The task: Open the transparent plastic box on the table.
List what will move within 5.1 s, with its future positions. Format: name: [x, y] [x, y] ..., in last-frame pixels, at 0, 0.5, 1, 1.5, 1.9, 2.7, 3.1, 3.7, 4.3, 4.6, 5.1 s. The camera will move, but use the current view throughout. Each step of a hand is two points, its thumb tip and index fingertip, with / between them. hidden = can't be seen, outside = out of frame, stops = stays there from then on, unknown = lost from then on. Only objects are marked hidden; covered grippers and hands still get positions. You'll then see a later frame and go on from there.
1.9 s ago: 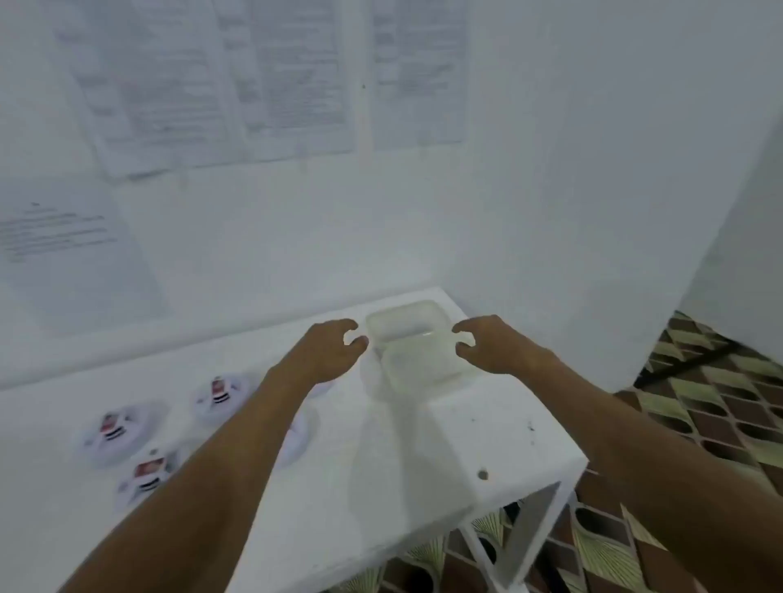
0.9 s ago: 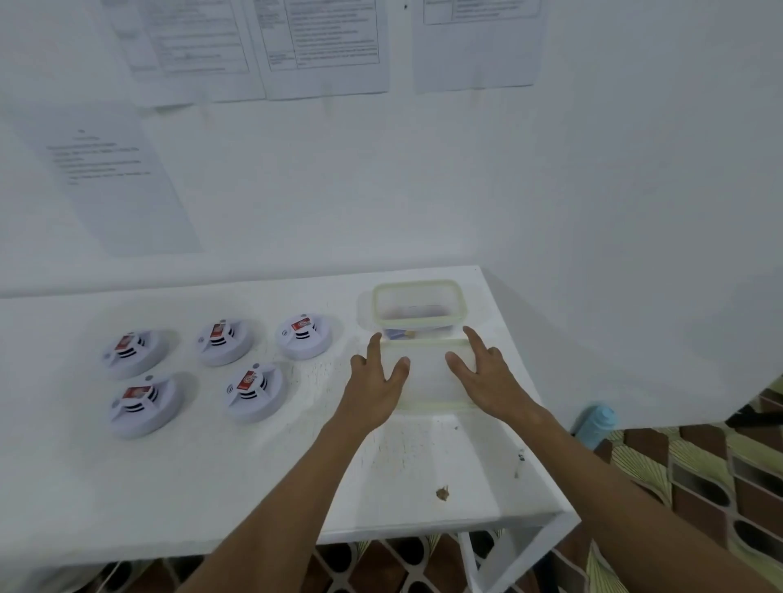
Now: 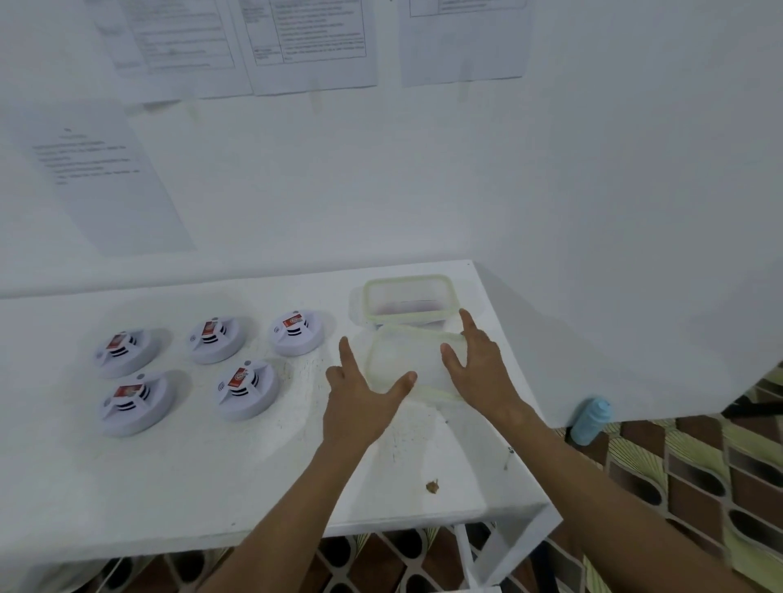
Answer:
clear lid with green rim: [416, 361] [421, 379] [421, 380] [424, 380] [420, 380] [424, 375] [433, 385] [423, 346] [402, 255] [404, 271] [401, 258]
clear plastic box: [416, 373] [421, 393] [421, 393] [424, 394] [421, 394] [425, 388] [434, 397] [425, 373] stops
left hand: [414, 372]/[345, 338] [410, 361]/[362, 335] [408, 358]/[398, 335] [412, 357]/[395, 336] [408, 356]/[395, 337] [393, 359]/[380, 319] [405, 372]/[366, 338] [400, 336]/[350, 304] [391, 251]/[351, 233] [389, 267]/[344, 253] [388, 258]/[344, 246]
right hand: [441, 345]/[463, 308] [427, 356]/[453, 325] [418, 354]/[422, 329] [426, 357]/[430, 333] [423, 358]/[429, 333] [419, 356]/[433, 314] [451, 368]/[480, 334] [446, 326]/[484, 296] [421, 252]/[452, 231] [423, 267]/[454, 245] [419, 258]/[447, 235]

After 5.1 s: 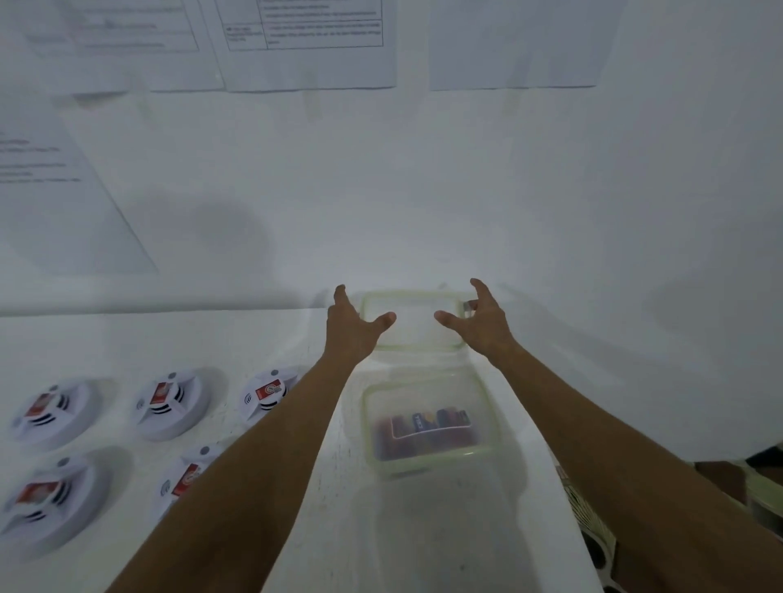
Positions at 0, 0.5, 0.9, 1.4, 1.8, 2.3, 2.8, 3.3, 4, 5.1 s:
clear lid with green rim: [414, 320] [414, 338] [420, 347] stops
clear lid with green rim: [428, 419] [428, 419] [430, 428] [431, 405] [431, 404] [426, 404] [426, 405] [427, 403] [419, 407] [415, 311]
clear plastic box of batteries: [427, 433] [427, 433] [431, 439] [430, 418] [430, 417] [428, 417] [429, 421] [430, 419] [419, 421] [425, 401]
left hand: [396, 311]/[341, 287] [390, 329]/[346, 301] [387, 398]/[347, 370] [409, 374]/[355, 361] [405, 374]/[358, 359] [413, 396]/[338, 371] [431, 382]/[382, 340] [424, 380]/[402, 357] [399, 368]/[363, 333] [390, 306]/[338, 279]
right hand: [435, 313]/[471, 281] [438, 329]/[472, 300] [454, 382]/[480, 347] [446, 371]/[481, 337] [445, 374]/[491, 339] [416, 375]/[429, 313] [428, 373]/[446, 332] [426, 368]/[422, 348] [425, 369]/[443, 329] [437, 306]/[473, 258]

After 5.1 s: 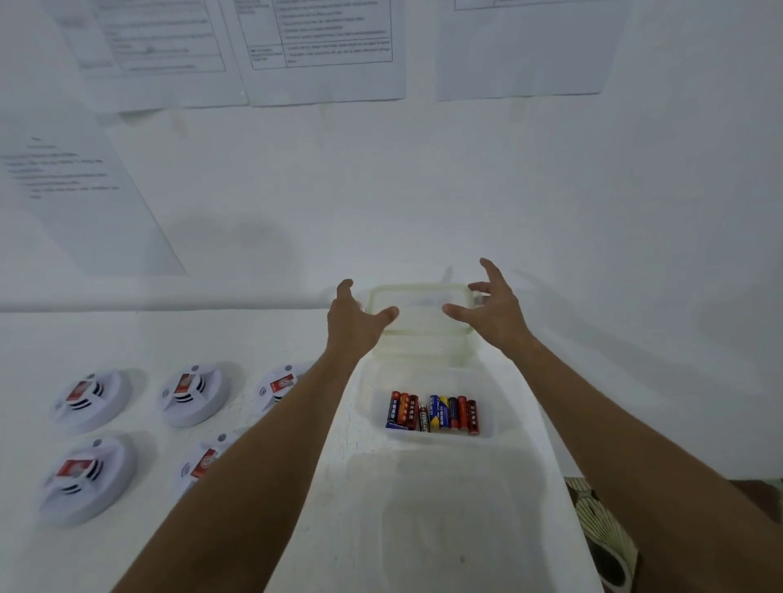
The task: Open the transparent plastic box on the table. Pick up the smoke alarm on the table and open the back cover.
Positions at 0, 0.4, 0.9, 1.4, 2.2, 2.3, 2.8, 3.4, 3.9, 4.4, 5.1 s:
clear plastic box: [443, 526] [443, 526] [443, 526] [438, 523] [439, 461] [439, 456] [435, 439] [463, 428] stops
clear lid with green rim: [422, 311] [424, 335] stops
white round smoke alarm: [206, 465] [206, 465] [206, 465] [206, 465] [206, 465] [206, 465] [206, 465] [206, 465] [211, 473] [217, 465] [184, 458]
left hand: [398, 306]/[350, 280] [401, 332]/[358, 308] [404, 405]/[370, 363] outside/[369, 480] [429, 532]/[375, 430] [428, 524]/[375, 425] [427, 508]/[369, 417] [190, 486]/[190, 441] [164, 519]/[151, 505] [166, 513]/[185, 444] [116, 533]/[145, 427]
right hand: [443, 307]/[480, 261] [441, 333]/[475, 293] [479, 399]/[498, 346] outside/[507, 479] [478, 532]/[490, 446] [478, 527]/[491, 441] [478, 512]/[508, 425] [246, 509]/[266, 439] [185, 532]/[226, 473] [191, 527]/[224, 418] [141, 547]/[177, 412]

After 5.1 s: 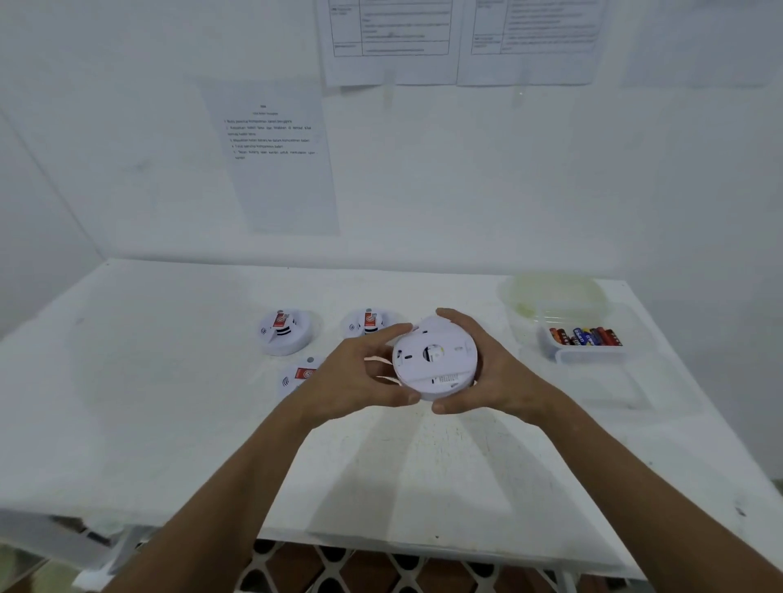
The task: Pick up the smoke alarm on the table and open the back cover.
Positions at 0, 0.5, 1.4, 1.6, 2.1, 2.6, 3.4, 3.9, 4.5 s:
white round smoke alarm: [434, 358] [446, 363] [527, 357] [531, 358] [540, 366] [528, 365] [523, 364] [530, 365] [522, 371]
white smoke alarm back cover: [434, 355] [447, 360] [558, 353] [564, 354] [574, 360] [559, 360] [552, 359] [560, 358] [553, 364]
left hand: [416, 399]/[414, 328] [426, 380]/[430, 331] [530, 383]/[509, 333] [534, 384]/[519, 345] [543, 392]/[525, 338] [532, 391]/[510, 347] [534, 389]/[500, 350] [522, 395]/[516, 342] [534, 398]/[495, 362]
right hand: [435, 411]/[433, 320] [447, 421]/[437, 326] [537, 410]/[521, 328] [545, 415]/[525, 329] [559, 416]/[530, 334] [548, 414]/[519, 334] [543, 412]/[511, 334] [555, 411]/[520, 337] [544, 417]/[511, 340]

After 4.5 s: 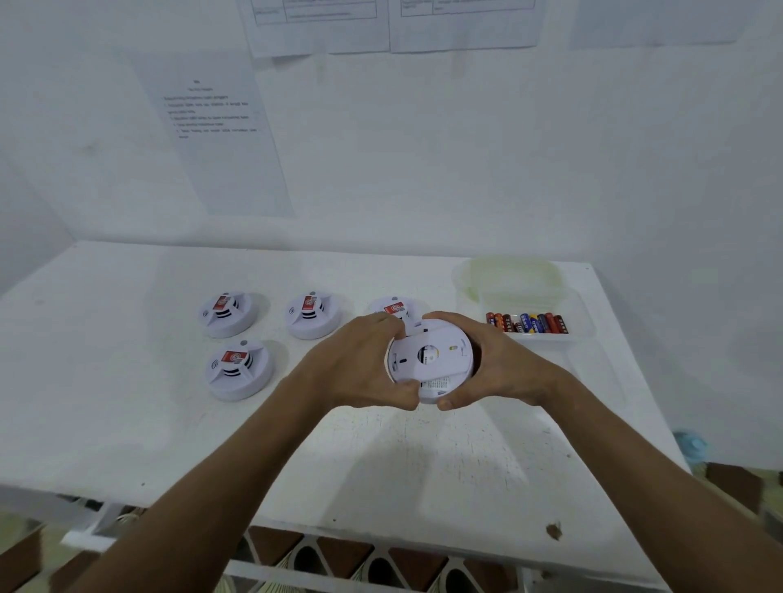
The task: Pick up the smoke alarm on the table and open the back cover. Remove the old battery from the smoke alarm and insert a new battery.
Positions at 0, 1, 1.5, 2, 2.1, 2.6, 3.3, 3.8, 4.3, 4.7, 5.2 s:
white round smoke alarm: [429, 359] [457, 354] [449, 366] [447, 368] [447, 370] [472, 366] [564, 346] [617, 358] [607, 368] [610, 367] [615, 369]
white smoke alarm back cover: [428, 355] [361, 379] [377, 403] stops
green battery: hidden [433, 351] [424, 363] [423, 368] [422, 369] [443, 363] [543, 335] [516, 355] [503, 384] stops
black battery: hidden [442, 351] [432, 364] [434, 370] [435, 372] [465, 363] [595, 338] [668, 350] [655, 360] [663, 363] [700, 371]
left hand: [419, 388]/[400, 350] [360, 410]/[335, 391] [382, 377]/[379, 347] [421, 386]/[428, 350] [424, 390]/[430, 351] [446, 381]/[460, 331] [541, 324]/[530, 328] [513, 343]/[512, 335] [505, 360]/[509, 360] [542, 340]/[542, 334] [593, 372]/[603, 341]
right hand: [440, 407]/[421, 327] [468, 407]/[449, 322] [461, 420]/[438, 335] [458, 420]/[434, 334] [459, 420]/[434, 335] [481, 415]/[453, 334] [571, 399]/[550, 316] [624, 409]/[605, 328] [615, 420]/[593, 336] [618, 421]/[596, 334] [621, 424]/[591, 330]

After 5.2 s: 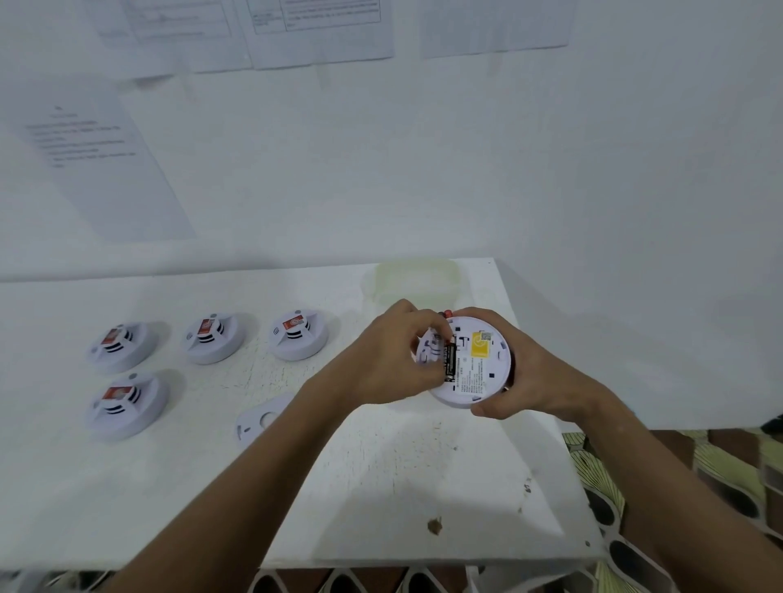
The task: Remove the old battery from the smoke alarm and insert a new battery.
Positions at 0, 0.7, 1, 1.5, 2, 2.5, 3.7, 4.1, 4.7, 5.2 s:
white round smoke alarm: [467, 361] [461, 358] [472, 352] [474, 355] [493, 348] [490, 342] [470, 331] [476, 333] [469, 328] [476, 329]
black battery: [450, 361] [442, 356] [412, 319] [405, 383] [417, 365] stops
blue battery: hidden hidden hidden hidden hidden hidden hidden hidden [425, 292] [449, 320]
left hand: [446, 366]/[455, 335] [446, 337]/[428, 331] [407, 307]/[397, 303] [408, 371]/[394, 372] [391, 313]/[390, 307] [394, 328]/[393, 315] [393, 327]/[391, 313] [392, 333]/[391, 324] [431, 277]/[420, 269] [446, 332]/[445, 326]
right hand: [475, 413]/[448, 325] [467, 406]/[444, 324] [481, 404]/[460, 322] [484, 407]/[463, 325] [502, 399]/[484, 319] [500, 389]/[479, 314] [478, 380]/[462, 304] [485, 381]/[466, 305] [476, 376]/[458, 299] [482, 376]/[464, 299]

